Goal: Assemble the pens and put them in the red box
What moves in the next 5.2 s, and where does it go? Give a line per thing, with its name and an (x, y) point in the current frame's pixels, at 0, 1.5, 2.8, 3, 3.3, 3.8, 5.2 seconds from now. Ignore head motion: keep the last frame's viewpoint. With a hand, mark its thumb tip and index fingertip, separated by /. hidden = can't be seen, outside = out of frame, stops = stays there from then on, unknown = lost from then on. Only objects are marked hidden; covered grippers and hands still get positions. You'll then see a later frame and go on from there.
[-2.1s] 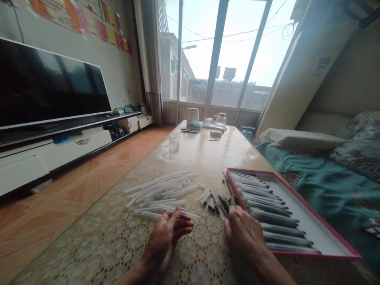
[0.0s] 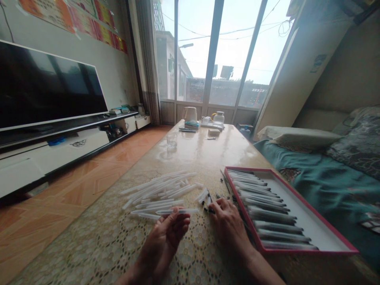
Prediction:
translucent white pen barrel: (178, 211) (182, 215) (183, 217) (183, 216) (183, 216) (184, 217) (200, 218)
small black pen tip: (211, 211) (206, 218) (207, 221) (207, 220) (207, 220) (208, 221) (222, 219)
left hand: (179, 213)/(180, 210) (186, 214)/(185, 212) (189, 216)/(190, 216) (188, 216)/(189, 216) (189, 217)/(190, 216) (190, 216)/(190, 217) (192, 218)/(191, 215)
right hand: (215, 213)/(209, 213) (208, 222)/(207, 222) (208, 217)/(209, 235) (205, 221)/(206, 228) (206, 219)/(206, 229) (207, 218)/(208, 232) (222, 208)/(223, 223)

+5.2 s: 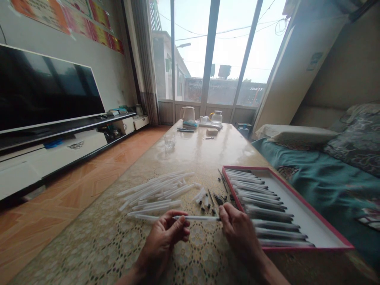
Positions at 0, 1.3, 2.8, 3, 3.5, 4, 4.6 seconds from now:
translucent white pen barrel: (196, 219) (218, 199) (201, 223) (203, 228) (206, 231) (249, 181) (253, 174)
translucent pen cap: (197, 186) (199, 182) (187, 223) (189, 228) (194, 231) hidden hidden
left hand: (188, 219)/(187, 216) (199, 184)/(202, 184) (192, 224)/(190, 224) (194, 230)/(193, 228) (198, 234)/(199, 231) (187, 213)/(186, 207) (185, 212)/(185, 209)
right hand: (218, 208)/(220, 222) (223, 206)/(218, 206) (209, 228)/(211, 232) (212, 229)/(217, 238) (214, 233)/(217, 246) (255, 185)/(250, 182) (264, 176)/(259, 174)

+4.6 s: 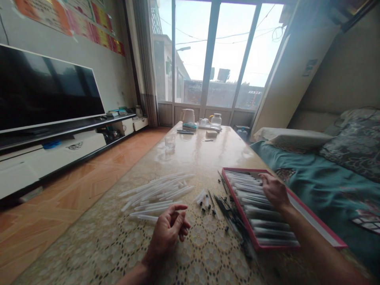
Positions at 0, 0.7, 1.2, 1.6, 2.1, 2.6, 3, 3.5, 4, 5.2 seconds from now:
translucent white pen barrel: (252, 176) (242, 175) hidden hidden hidden hidden hidden hidden hidden hidden
translucent white pen barrel: (180, 194) (180, 194) (180, 194) (180, 193) (196, 211) (179, 213) (175, 212) (162, 204) (163, 205) (180, 214)
thin black ink refill: hidden hidden hidden hidden hidden (215, 204) (214, 204) (199, 211) (199, 210) hidden
left hand: (187, 211)/(187, 209) (188, 211)/(187, 209) (162, 198)/(160, 198) (165, 200)/(163, 199) (189, 220)/(191, 210) (187, 214)/(184, 214) (179, 209)/(177, 212) (163, 204)/(164, 206) (166, 205)/(167, 208) (181, 212)/(179, 213)
right hand: (263, 177)/(257, 176) (274, 176)/(262, 177) (209, 189)/(205, 185) (194, 189)/(191, 187) (213, 209)/(212, 209) (219, 211)/(219, 214) (225, 213)/(221, 212) (217, 218)/(212, 217) (218, 218)/(213, 217) (221, 214)/(214, 216)

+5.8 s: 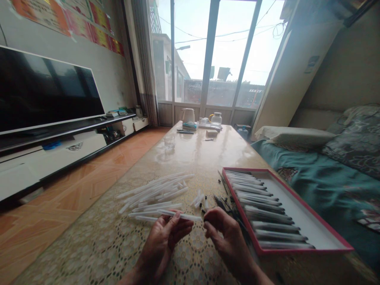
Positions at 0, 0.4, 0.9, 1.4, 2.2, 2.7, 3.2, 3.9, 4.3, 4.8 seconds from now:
translucent white pen barrel: (180, 215) (181, 216) (181, 216) (183, 218) (184, 219) (182, 217) (183, 219) (183, 218) (185, 219) (194, 225)
left hand: (182, 215)/(179, 213) (183, 215)/(179, 215) (185, 215)/(182, 215) (188, 217)/(183, 216) (188, 216)/(183, 215) (187, 215)/(182, 214) (187, 216)/(183, 216) (187, 215)/(183, 216) (187, 216)/(183, 216) (195, 224)/(191, 219)
right hand: (205, 224)/(205, 226) (204, 224)/(204, 225) (203, 223)/(204, 223) (208, 217)/(207, 235) (207, 220)/(207, 236) (205, 222)/(205, 229) (206, 221)/(207, 234) (205, 223)/(205, 230) (207, 219)/(212, 238) (206, 229)/(203, 229)

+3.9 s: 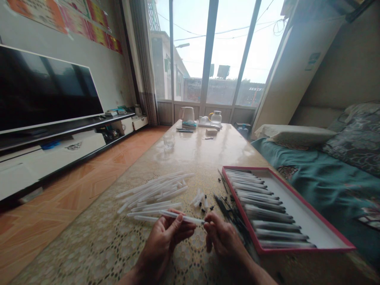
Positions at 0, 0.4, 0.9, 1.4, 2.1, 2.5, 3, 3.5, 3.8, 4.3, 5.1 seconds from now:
translucent white pen barrel: (182, 218) (184, 219) (194, 225) (217, 203) (214, 210) (202, 220) (200, 221) (199, 223) (199, 226) (201, 230) (229, 202)
translucent pen cap: hidden hidden hidden (198, 203) (182, 202) (181, 214) (179, 215) (180, 219) (185, 223) (187, 230) hidden
left hand: (186, 215)/(182, 215) (186, 216)/(182, 216) (194, 224)/(190, 219) (196, 212)/(203, 209) (192, 200)/(192, 200) (183, 212)/(180, 213) (183, 213)/(180, 216) (185, 217)/(182, 219) (188, 223)/(187, 225) (190, 233)/(192, 237) (191, 224)/(191, 206)
right hand: (205, 222)/(205, 230) (207, 219)/(212, 238) (206, 229)/(203, 229) (223, 211)/(221, 214) (221, 218)/(217, 217) (217, 231)/(216, 236) (218, 233)/(216, 237) (217, 232)/(213, 235) (211, 230)/(211, 234) (211, 234)/(213, 238) (238, 209)/(233, 209)

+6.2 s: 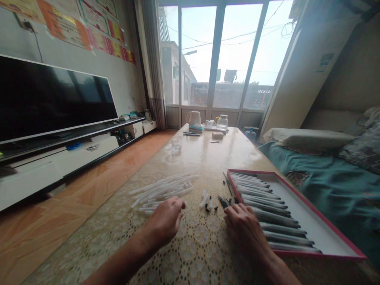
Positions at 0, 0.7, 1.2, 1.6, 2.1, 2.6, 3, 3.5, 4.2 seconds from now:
translucent white pen barrel: hidden (181, 190) (187, 218) (183, 215) (169, 209) (180, 212) (185, 211) (184, 216) (187, 216)
left hand: (182, 212)/(187, 210) (187, 189)/(188, 191) (193, 215)/(190, 217) (186, 211)/(185, 214) (175, 208)/(175, 210) (186, 212)/(183, 211) (183, 214)/(183, 211) (187, 216)/(185, 215) (188, 217)/(185, 215)
right hand: (228, 217)/(225, 220) (233, 215)/(232, 218) (234, 217)/(233, 219) (232, 214)/(231, 218) (217, 225)/(218, 232) (214, 222)/(214, 227) (228, 212)/(218, 211) (221, 215)/(217, 219) (209, 222)/(210, 220)

